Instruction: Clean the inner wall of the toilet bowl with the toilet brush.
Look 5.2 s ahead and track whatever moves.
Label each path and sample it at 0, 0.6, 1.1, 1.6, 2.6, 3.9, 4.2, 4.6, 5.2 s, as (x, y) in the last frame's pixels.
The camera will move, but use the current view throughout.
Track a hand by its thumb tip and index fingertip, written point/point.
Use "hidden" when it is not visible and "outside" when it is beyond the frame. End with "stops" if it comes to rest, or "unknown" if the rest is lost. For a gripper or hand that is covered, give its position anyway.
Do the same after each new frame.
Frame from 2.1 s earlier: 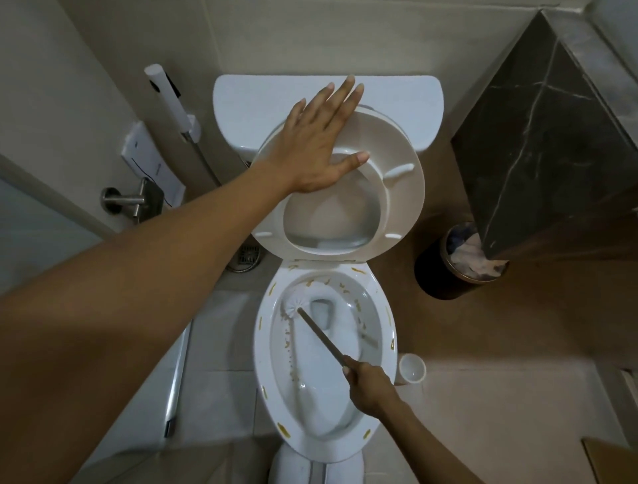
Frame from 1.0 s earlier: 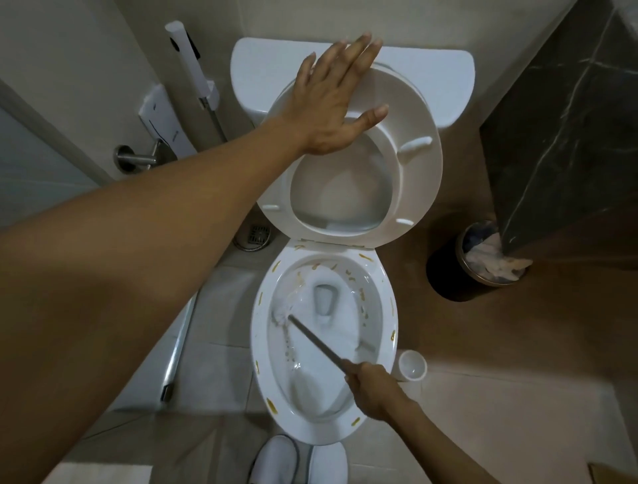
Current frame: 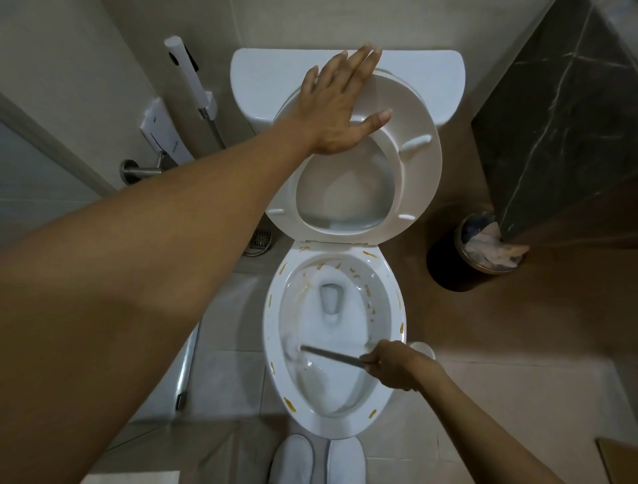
toilet brush with white bristles and gray handle: (337, 356) (340, 364) (348, 372) (350, 373) (368, 358) (362, 366) (360, 350) (335, 329) (342, 319)
right hand: (365, 358)/(361, 360) (374, 363)/(368, 363) (383, 365)/(375, 363) (385, 368)/(377, 365) (399, 369)/(395, 360) (389, 356)/(391, 356) (389, 357)/(387, 354) (362, 338)/(356, 334) (368, 333)/(362, 328)

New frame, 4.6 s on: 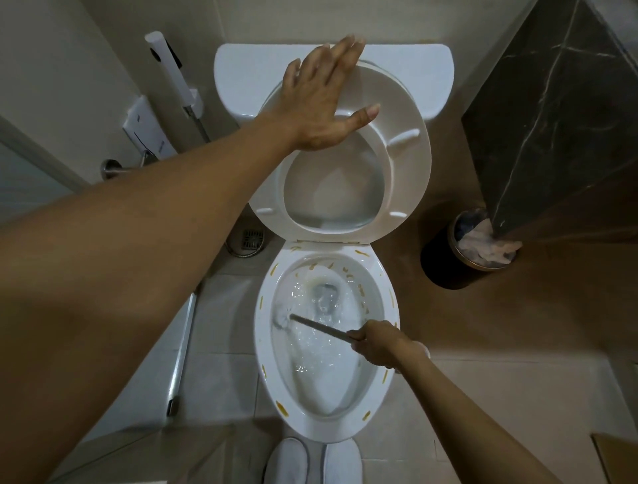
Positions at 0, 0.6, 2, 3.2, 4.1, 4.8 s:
toilet brush with white bristles and gray handle: (326, 330) (333, 320) (337, 312) (324, 323) (330, 337) (381, 318)
right hand: (353, 339)/(347, 335) (359, 334)/(354, 329) (355, 338)/(356, 336) (351, 335)/(347, 333) (359, 339)/(353, 336) (400, 344)/(402, 345)

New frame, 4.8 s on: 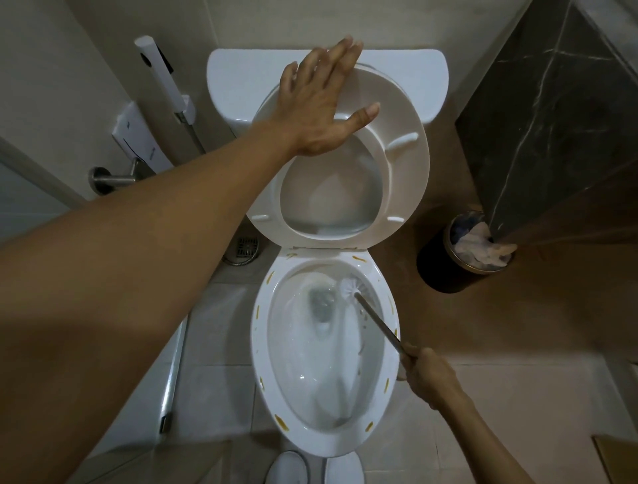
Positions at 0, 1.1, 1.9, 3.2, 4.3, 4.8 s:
toilet brush with white bristles and gray handle: (382, 325) (348, 311) (392, 325) (387, 340) (386, 343) (373, 367)
right hand: (403, 351)/(404, 353) (372, 331)/(366, 325) (421, 344)/(424, 343) (419, 340)/(418, 338) (418, 349)/(416, 345) unknown

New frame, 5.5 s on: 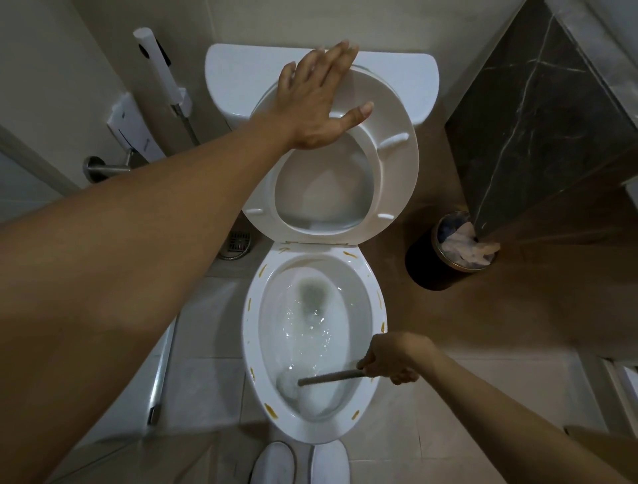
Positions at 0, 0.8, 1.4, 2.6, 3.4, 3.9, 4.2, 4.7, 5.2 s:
toilet brush with white bristles and gray handle: (335, 376) (378, 330) (379, 324) (327, 306) (316, 311) (326, 353) (325, 315) (323, 320) (327, 338)
right hand: (370, 370)/(369, 371) (402, 336)/(398, 329) (400, 323)/(398, 315) (351, 324)/(348, 316) (347, 322)/(340, 318) (364, 345)/(354, 342) (352, 330)/(345, 329) (355, 323)/(349, 321) (362, 332)/(354, 329)

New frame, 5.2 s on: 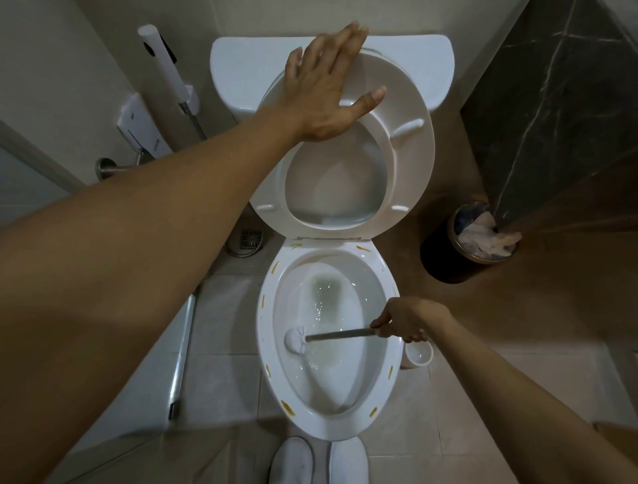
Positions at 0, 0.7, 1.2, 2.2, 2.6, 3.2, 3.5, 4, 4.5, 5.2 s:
toilet brush with white bristles and gray handle: (342, 334) (339, 307) (353, 359) (374, 349) (383, 305) (355, 296) (368, 298) (365, 295) (355, 334) (353, 344)
right hand: (379, 329)/(370, 325) (366, 318)/(361, 315) (390, 353)/(382, 350) (406, 338)/(411, 341) (414, 312)/(414, 312) (383, 309)/(377, 301) (392, 317)/(392, 312) (385, 313)/(386, 306) (374, 351)/(379, 352) (375, 363)/(368, 372)

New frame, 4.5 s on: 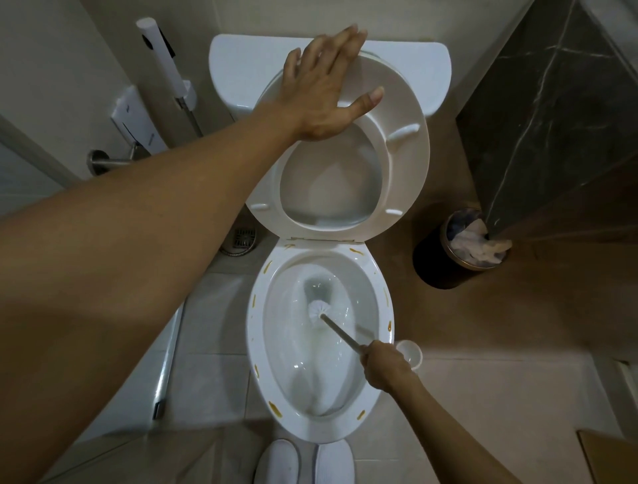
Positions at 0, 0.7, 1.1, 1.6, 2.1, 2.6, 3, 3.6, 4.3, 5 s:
toilet brush with white bristles and gray handle: (345, 336) (343, 346) (340, 347) (341, 334) (339, 334) (336, 328) (317, 324) (333, 328) (345, 301) (369, 305)
right hand: (363, 353)/(369, 354) (364, 366)/(357, 374) (357, 364)/(354, 371) (362, 349)/(360, 358) (357, 348)/(356, 352) (355, 342)/(355, 342) (339, 338)/(338, 333) (357, 339)/(356, 342) (366, 317)/(363, 317) (391, 319)/(392, 323)

